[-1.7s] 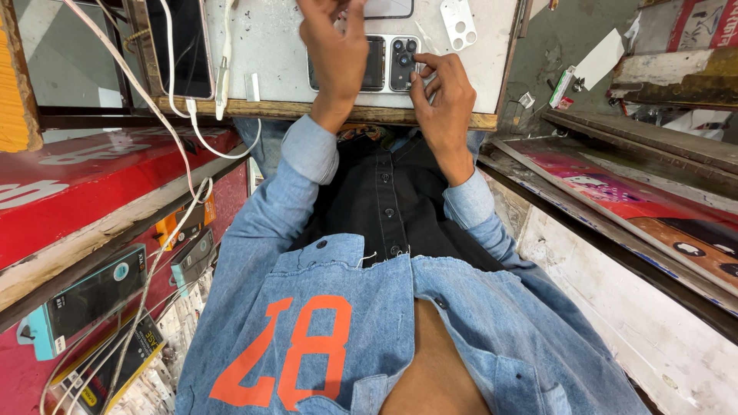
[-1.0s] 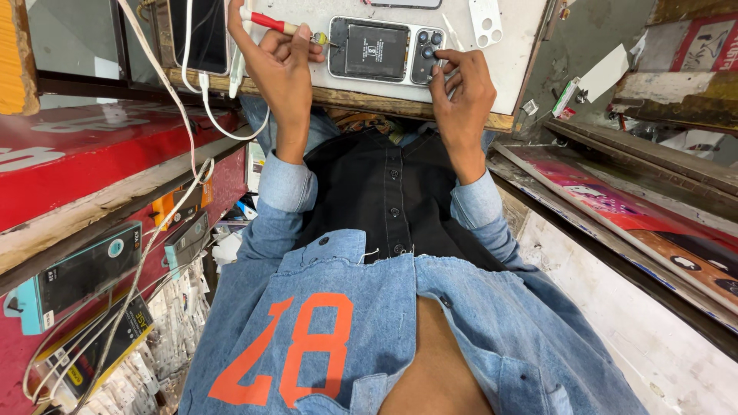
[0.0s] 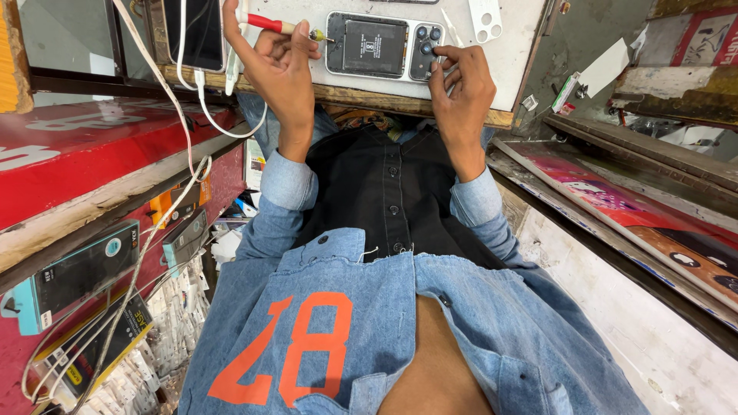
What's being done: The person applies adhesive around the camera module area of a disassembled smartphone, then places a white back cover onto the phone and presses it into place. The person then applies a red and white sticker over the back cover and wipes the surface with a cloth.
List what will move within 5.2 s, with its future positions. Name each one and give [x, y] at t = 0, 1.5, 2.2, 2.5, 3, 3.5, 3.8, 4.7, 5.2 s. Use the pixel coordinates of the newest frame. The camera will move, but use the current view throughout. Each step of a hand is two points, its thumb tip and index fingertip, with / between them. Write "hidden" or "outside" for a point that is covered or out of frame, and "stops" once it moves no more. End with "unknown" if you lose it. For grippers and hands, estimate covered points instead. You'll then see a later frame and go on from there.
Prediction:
red-handled precision screwdriver: [279, 27] [338, 32] [322, 24] [321, 26] outside hidden hidden outside [369, 4]
left hand: [304, 25]/outside [339, 30]/[335, 2] [331, 23]/outside [331, 30]/outside [360, 1]/outside outside outside outside [382, 15]/outside
right hand: [434, 65]/[438, 52] [434, 65]/[438, 51] [436, 64]/[438, 52] [435, 64]/[438, 50] [435, 62]/[439, 49] [439, 63]/[441, 50] [435, 45]/[438, 32] outside [436, 54]/[434, 48]

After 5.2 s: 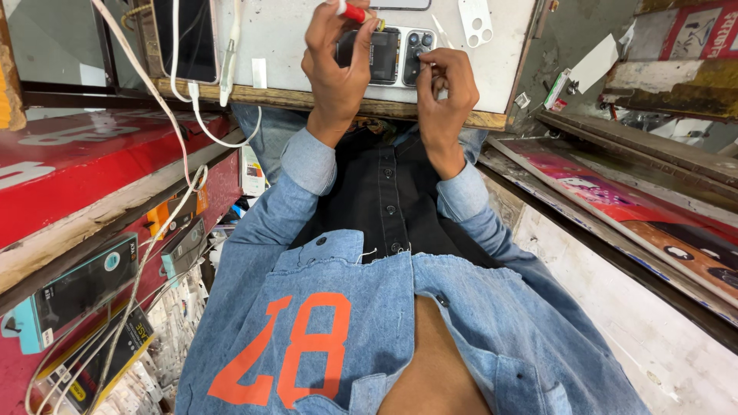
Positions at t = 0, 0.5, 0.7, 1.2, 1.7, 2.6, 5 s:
red-handled precision screwdriver: [360, 15] [371, 13] [373, 13] [378, 15] [392, 20] [401, 11] hidden
left hand: [373, 25]/[336, 4] [384, 25]/[350, 1] [385, 24]/[355, 1] [388, 26]/[363, 7] [405, 30]/[386, 18] [414, 20]/outside outside
right hand: [428, 61]/[426, 56] [426, 61]/[424, 55] [426, 61]/[424, 54] [426, 61]/[424, 55] [427, 61]/[425, 55] [426, 61]/[424, 56] [444, 58]/[444, 55]

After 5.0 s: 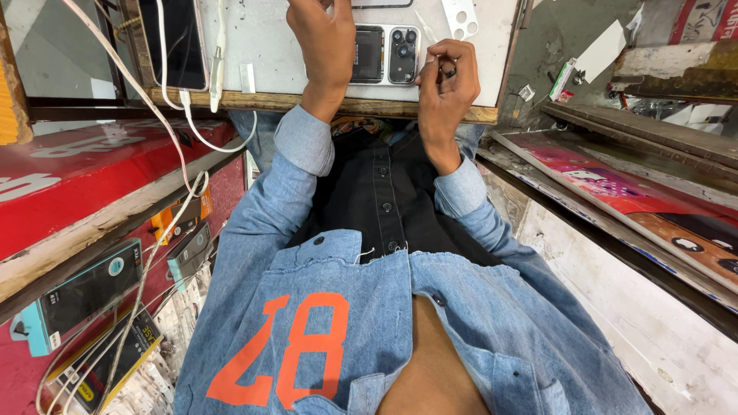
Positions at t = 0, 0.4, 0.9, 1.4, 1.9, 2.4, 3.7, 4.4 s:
red-handled precision screwdriver: hidden hidden [282, 14] [283, 15] [287, 17] [289, 18] [323, 12] hidden
left hand: outside outside [298, 13]/outside [300, 12]/outside [301, 15]/outside [307, 16]/outside [331, 13]/outside unknown

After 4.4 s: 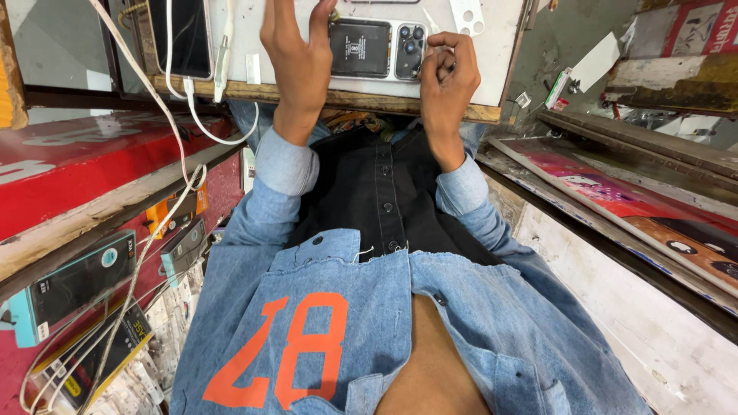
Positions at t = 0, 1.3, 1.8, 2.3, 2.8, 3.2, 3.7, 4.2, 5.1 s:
red-handled precision screwdriver: hidden hidden hidden [337, 46] [348, 48] [351, 50] [397, 65] [367, 53] [379, 72]

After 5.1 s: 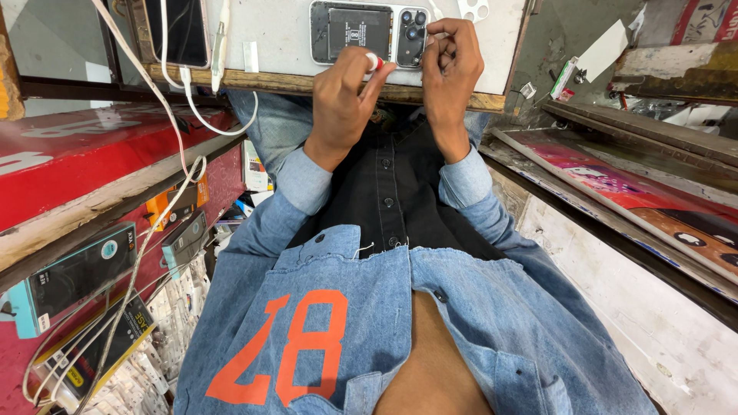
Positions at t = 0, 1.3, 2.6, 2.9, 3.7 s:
red-handled precision screwdriver: [377, 63] [378, 55] [403, 57] [401, 58] hidden
left hand: [395, 65]/[369, 51] [395, 57]/[379, 41] [400, 76]/[401, 59] [403, 82]/[404, 70] outside
right hand: [433, 36]/[432, 29] [431, 38]/[428, 31] [438, 39]/[434, 33] [438, 37]/[434, 31] [475, 19]/[494, 3]

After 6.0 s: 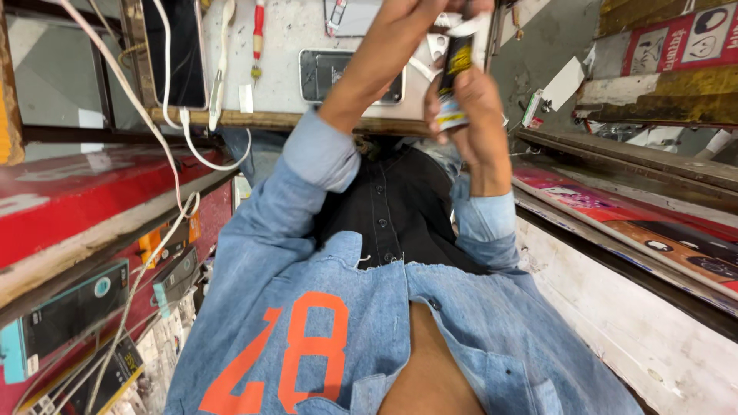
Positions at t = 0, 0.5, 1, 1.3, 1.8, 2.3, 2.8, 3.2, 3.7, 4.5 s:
black and yellow adhesive tube: [457, 76] [378, 98] [414, 106] [421, 100] [405, 131] [378, 86] [382, 83] [376, 76] [377, 83] [388, 77]
left hand: outside [359, 59]/[351, 59] [343, 77]/[336, 62] [402, 129]/[396, 124] [372, 112]/[380, 122] [348, 101]/[370, 74] [351, 102]/[372, 72] [350, 91]/[366, 68] [349, 101]/[367, 78] [355, 94]/[379, 66]
right hand: [466, 74]/[441, 67] [386, 117]/[389, 91] [422, 106]/[402, 95] [426, 108]/[414, 90] [385, 143]/[402, 126] [414, 123]/[419, 112] stops

